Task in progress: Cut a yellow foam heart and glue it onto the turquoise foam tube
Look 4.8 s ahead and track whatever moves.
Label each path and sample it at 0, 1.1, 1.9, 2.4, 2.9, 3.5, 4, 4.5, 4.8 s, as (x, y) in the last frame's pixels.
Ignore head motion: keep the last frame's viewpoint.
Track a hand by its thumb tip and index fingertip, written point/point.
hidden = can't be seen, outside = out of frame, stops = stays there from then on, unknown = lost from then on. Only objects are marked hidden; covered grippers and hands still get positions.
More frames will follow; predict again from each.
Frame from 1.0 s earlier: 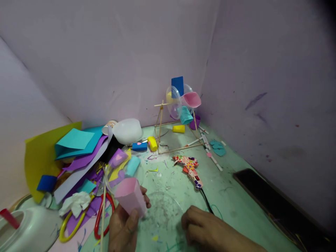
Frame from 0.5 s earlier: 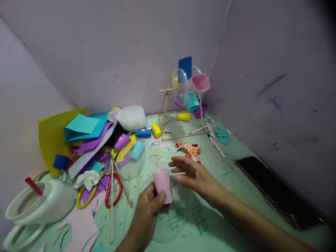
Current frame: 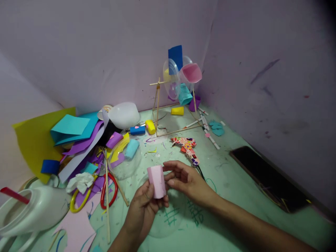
pink foam tube: (157, 181) (162, 182) (154, 177) (159, 178) (155, 176) (155, 176) (165, 181) stops
left hand: (158, 184)/(163, 175) (165, 186)/(168, 177) (157, 180)/(160, 175) (162, 185)/(162, 173) (157, 179)/(160, 174) (155, 181)/(158, 174) (168, 188)/(157, 175) (165, 192)/(162, 178) (165, 190)/(167, 177)
right hand: (167, 185)/(164, 167) (172, 175)/(173, 180) (170, 183)/(170, 186) (170, 182)/(165, 183) (174, 179)/(172, 183) (169, 185)/(163, 184) (166, 182)/(161, 167) (164, 187)/(162, 170) (164, 191)/(160, 173)

